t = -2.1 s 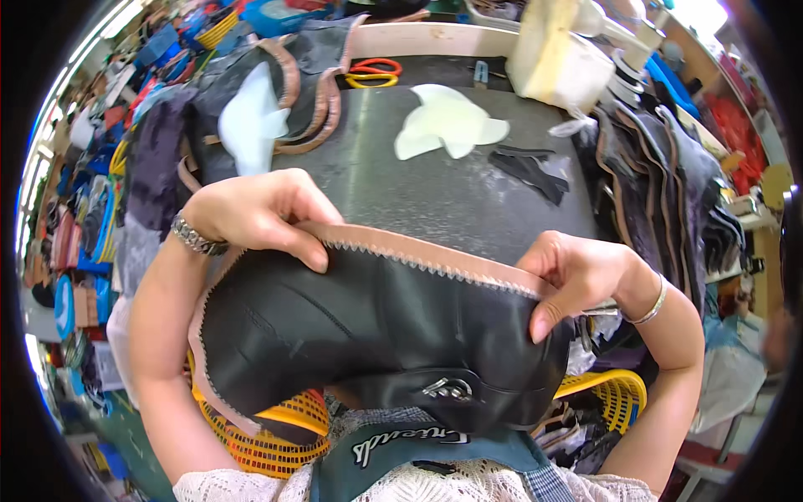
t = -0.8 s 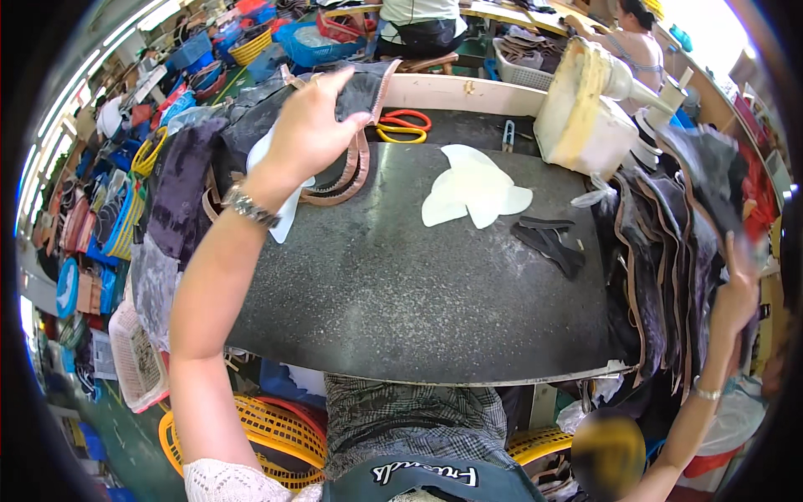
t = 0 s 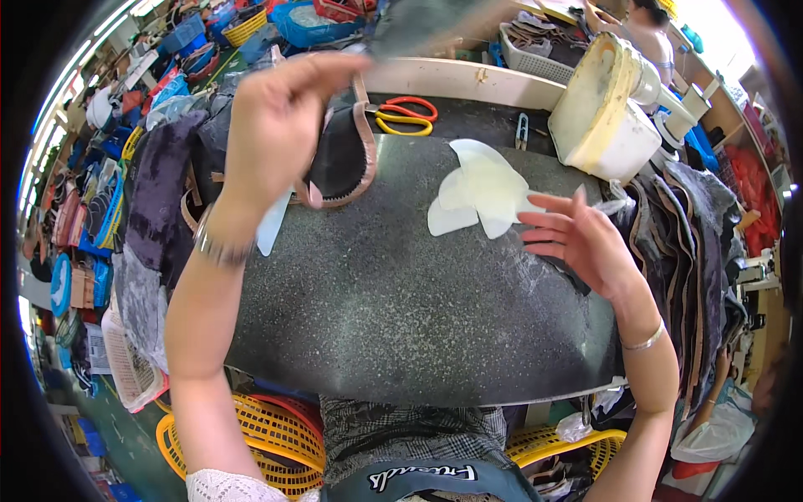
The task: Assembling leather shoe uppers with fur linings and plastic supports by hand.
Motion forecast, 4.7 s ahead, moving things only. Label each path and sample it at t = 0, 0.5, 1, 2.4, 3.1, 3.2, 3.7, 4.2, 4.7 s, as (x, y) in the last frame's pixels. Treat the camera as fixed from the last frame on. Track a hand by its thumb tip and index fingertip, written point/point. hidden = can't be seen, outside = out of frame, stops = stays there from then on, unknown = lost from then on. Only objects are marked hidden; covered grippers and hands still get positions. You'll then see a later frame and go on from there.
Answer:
black leather upper with tan edging: (427, 23) (455, 359) (468, 372) (449, 368) (452, 376) (457, 373) (438, 339) (449, 376) (447, 384)
black reinforcing strip: hidden hidden hidden (555, 388) (549, 370) (548, 377) (558, 367) (528, 337) (530, 338)
left hand: (327, 81)/(359, 56) (465, 347)/(480, 325) (542, 323)/(536, 322) (465, 336)/(489, 315) (493, 344)/(511, 336) (499, 335)/(515, 329) (480, 464)/(481, 450) (466, 336)/(485, 327) (461, 338)/(502, 316)
right hand: (568, 199)/(531, 199) (574, 312)/(537, 322) (537, 331)/(546, 317) (571, 387)/(575, 379) (551, 367)/(550, 359) (549, 375)/(549, 369) (562, 358)/(558, 356) (530, 323)/(524, 334) (546, 350)/(544, 353)

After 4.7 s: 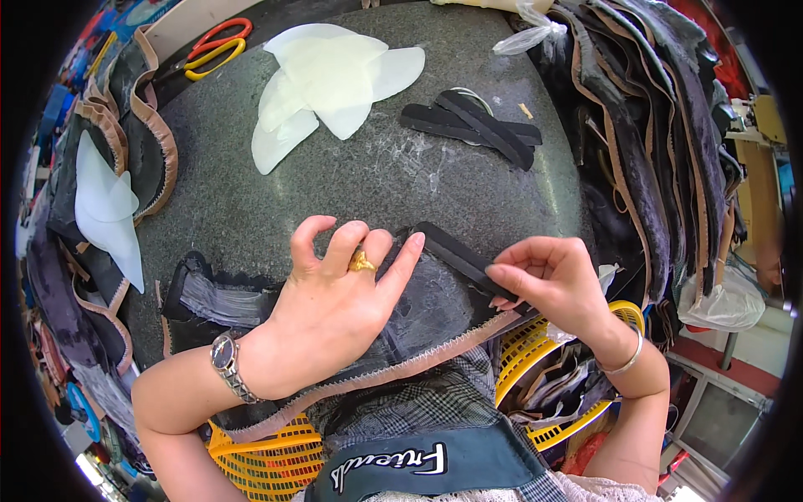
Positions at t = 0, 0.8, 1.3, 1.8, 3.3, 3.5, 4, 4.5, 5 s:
black leather upper with tan edging: (389, 336) (335, 326) (335, 326) (335, 326) (304, 278) (342, 227) (316, 272) stops
black reinforcing strip: (463, 261) (477, 206) stops
white notched plastic heel support: hidden (341, 83) outside (377, 286) (375, 312) (421, 254) (409, 269) stops
left hand: (366, 292)/(409, 244) (264, 164)/(285, 121) (275, 145)/(286, 109) (287, 377)/(291, 340) (342, 385)/(361, 342) (261, 354)/(236, 311) (151, 261)/(141, 238) (160, 261)/(144, 237) (165, 254)/(154, 225)
right hand: (493, 270)/(493, 272) (374, 145)/(371, 135) outside (512, 272)/(477, 226) (442, 330)/(403, 305) (494, 283)/(469, 235) (111, 202)/(126, 168) (116, 160)/(116, 149) (134, 194)/(127, 160)

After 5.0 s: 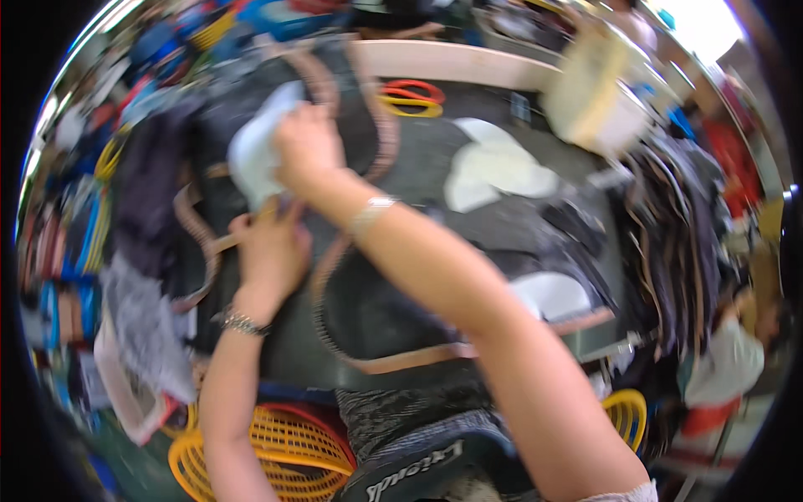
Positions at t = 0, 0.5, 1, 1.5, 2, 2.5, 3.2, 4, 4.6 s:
black leather upper with tan edging: (420, 314) (420, 314) (420, 314) (462, 281) (458, 344) (432, 353) (423, 348) stops
pale blue crescent plastic toe support: (261, 141) (264, 86) (364, 303) (375, 384) stops
purple and grey fur lining: (144, 201) (144, 201) (144, 201) (144, 201) (144, 201) (144, 201) (134, 222) (473, 463) (475, 445)
left hand: (296, 232)/(298, 202) (297, 225)/(284, 202) (344, 288)/(325, 244) (368, 221)/(351, 181) (414, 297)/(417, 285) (415, 265)/(411, 266) (98, 258)/(98, 254) (412, 457)/(418, 421) (402, 384)/(398, 374)
right hand: (280, 166)/(291, 134) (295, 109)/(313, 102) (414, 356)/(388, 352) (428, 389)/(423, 376) (447, 282)/(440, 270) (446, 315)/(420, 279) (173, 280)/(148, 259) (497, 426)/(453, 397) (500, 403)/(489, 383)

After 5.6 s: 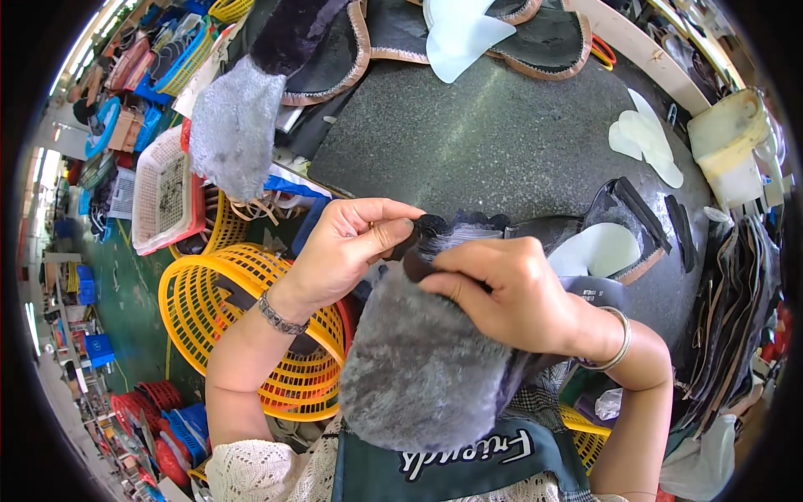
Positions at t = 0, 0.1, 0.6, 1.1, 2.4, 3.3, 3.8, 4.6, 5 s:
black leather upper with tan edging: (533, 235) (546, 235) (553, 239) (574, 242) (538, 242) (524, 217) (503, 209) (494, 219) (491, 204)
purple and grey fur lining: (458, 358) (463, 352) (469, 347) (511, 328) (535, 358) (521, 335) (536, 378) (454, 349) (494, 311)
left hand: (405, 228)/(423, 217) (406, 228)/(426, 215) (410, 238)/(427, 226) (422, 248)/(429, 227) (412, 281)/(427, 270) (406, 277)/(413, 258) (408, 256)/(419, 223) (426, 211)/(419, 224) (409, 209)/(421, 188)
right hand: (435, 282)/(444, 274) (428, 272)/(436, 261) (436, 255)/(448, 258) (472, 263)/(478, 261) (475, 310)/(440, 290) (466, 292)/(458, 278) (474, 325)/(430, 243) (436, 315)/(427, 297) (470, 272)/(452, 256)

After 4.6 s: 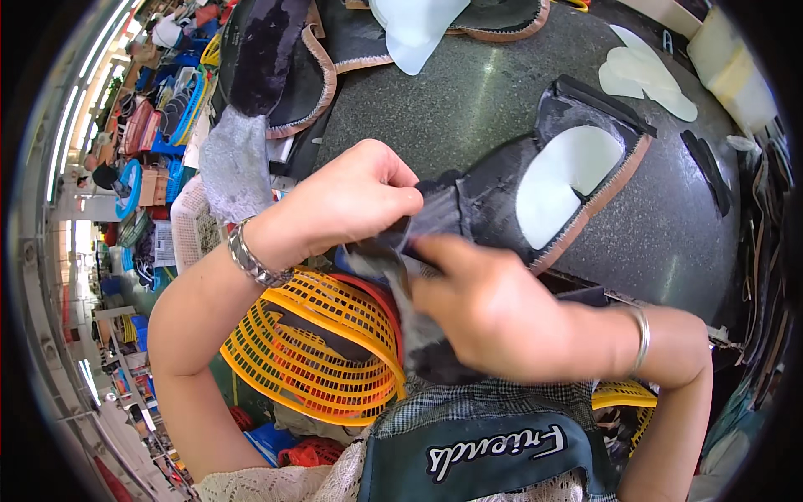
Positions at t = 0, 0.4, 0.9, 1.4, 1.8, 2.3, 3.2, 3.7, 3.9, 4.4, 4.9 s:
black leather upper with tan edging: (489, 201) (477, 188) (477, 213) (474, 183) (483, 166) (484, 166) (488, 176) (482, 193) (482, 182) (521, 131) (557, 135)
purple and grey fur lining: (439, 345) (475, 306) (463, 391) (480, 334) (481, 322) (476, 320) (472, 327) (473, 362) (476, 340) (495, 308) (489, 316)
left hand: (416, 208)/(414, 221) (388, 212)/(403, 187) (360, 244)/(382, 234) (348, 230)/(370, 221) (349, 232)/(372, 220) (347, 234)/(372, 220) (355, 245)/(363, 228) (386, 295)/(395, 270) (392, 295)/(402, 264) (403, 290)/(416, 266) (415, 282)/(421, 262)
right hand: (439, 310)/(428, 294) (469, 261)/(446, 248) (410, 339)/(413, 328) (389, 280)/(409, 269) (392, 249)/(407, 248) (395, 242)/(419, 252) (406, 244)/(429, 241) (435, 274)/(441, 263) (419, 258)/(445, 252) (474, 229)/(476, 211) (491, 252)/(512, 235)

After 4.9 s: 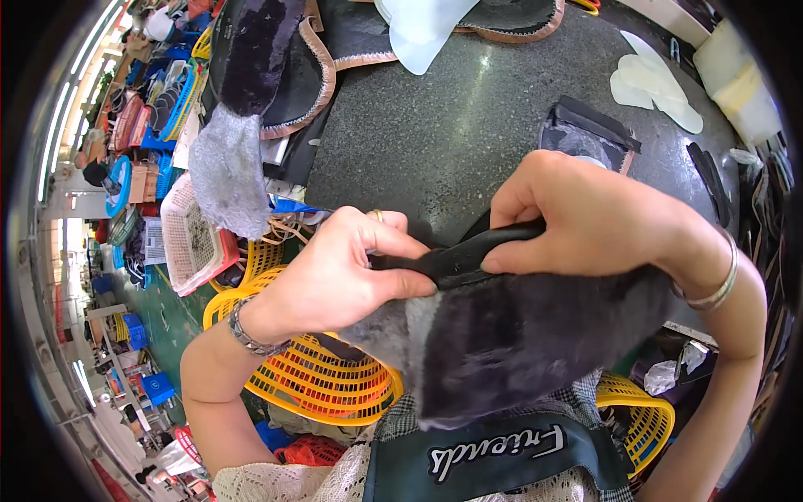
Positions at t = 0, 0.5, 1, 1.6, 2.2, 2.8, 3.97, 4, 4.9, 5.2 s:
black leather upper with tan edging: (571, 144) (540, 114) (554, 109) (547, 117) (553, 125) (549, 118) (517, 272) stops
purple and grey fur lining: (502, 333) (493, 281) (512, 266) (552, 246) (568, 232) (609, 217) (576, 181) (579, 181) (600, 207) (564, 198)
left hand: (427, 297)/(432, 276) (451, 231)/(424, 221) (455, 229)/(471, 194) (490, 242)/(512, 219) (537, 217)/(544, 188) (558, 200)/(562, 180) (607, 278)/(642, 214) (608, 277)/(642, 213) (552, 224)/(602, 196) (500, 206)/(568, 171)
right hand: (506, 269)/(526, 250) (513, 205)/(527, 183) (543, 201)/(559, 184) (593, 172)/(599, 152) (608, 159)/(618, 143) (691, 155)/(696, 120) (676, 252)/(674, 239) (681, 253)/(677, 242) (678, 312)/(674, 268) (592, 302)/(614, 221)

